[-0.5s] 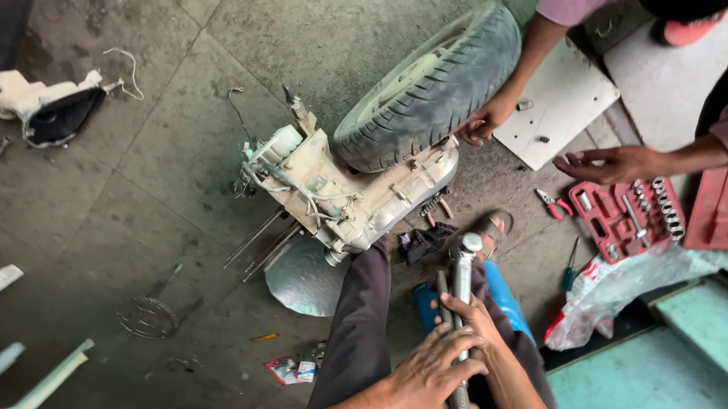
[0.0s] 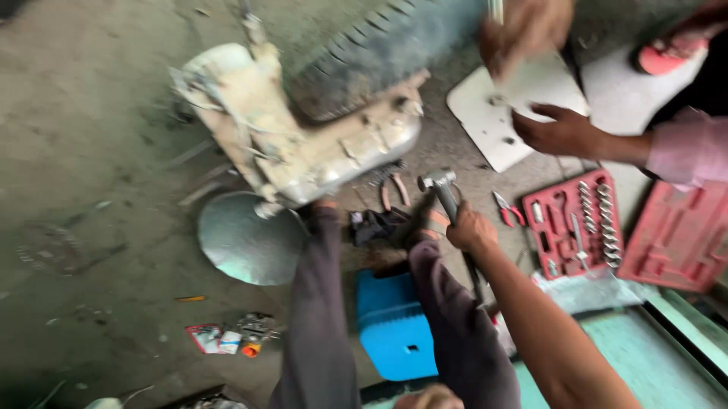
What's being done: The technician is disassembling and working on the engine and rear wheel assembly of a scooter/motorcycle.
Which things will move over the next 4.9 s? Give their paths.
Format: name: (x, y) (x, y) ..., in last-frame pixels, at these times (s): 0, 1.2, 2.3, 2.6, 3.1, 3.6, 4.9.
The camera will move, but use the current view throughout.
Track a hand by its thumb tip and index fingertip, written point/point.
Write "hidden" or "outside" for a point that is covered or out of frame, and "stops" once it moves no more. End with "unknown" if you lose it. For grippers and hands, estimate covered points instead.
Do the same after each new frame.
steel sledge hammer: (445, 197) (470, 209) (475, 206) (475, 206) (474, 205) (475, 205) (474, 197)
dark metal punch rod: (472, 273) hidden hidden hidden hidden hidden (471, 241)
chrome socket: (497, 100) (497, 100) (497, 100) (497, 100) (497, 100) (497, 100) (421, 95)
left hand: (450, 391)/(446, 379) (391, 201)/(390, 194) (408, 122)/(390, 100) (415, 112)/(399, 99) (406, 119)/(400, 107) (419, 138)/(403, 113) (399, 132)/(416, 118)
right hand: (447, 225)/(464, 209) (468, 232)/(484, 225) (472, 227)/(486, 218) (472, 228)/(487, 218) (471, 227)/(486, 217) (471, 227)/(487, 217) (472, 204)/(476, 185)

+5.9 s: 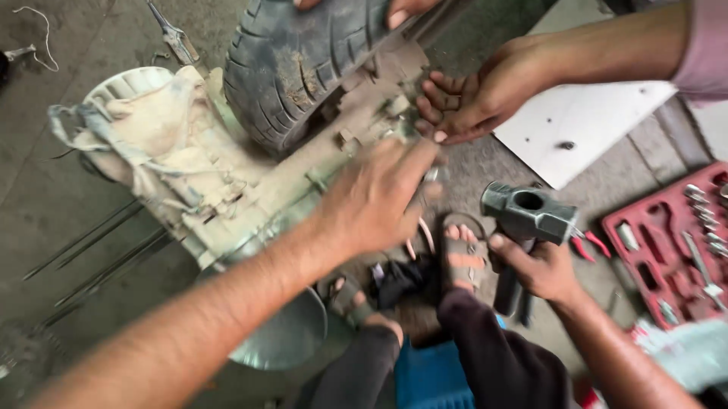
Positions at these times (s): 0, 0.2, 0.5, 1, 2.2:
steel sledge hammer: (523, 231) (571, 262) (648, 284) (482, 302) (461, 223)
chrome socket: (432, 175) (489, 244) (477, 116) (466, 284) outside
left hand: (439, 190)/(440, 164) (488, 256)/(491, 215) (446, 146)/(469, 105) (475, 280)/(468, 244) outside
right hand: (494, 241)/(495, 243) (526, 258)/(536, 254) (594, 264)/(599, 262) (462, 286)/(469, 273) (472, 270)/(461, 219)

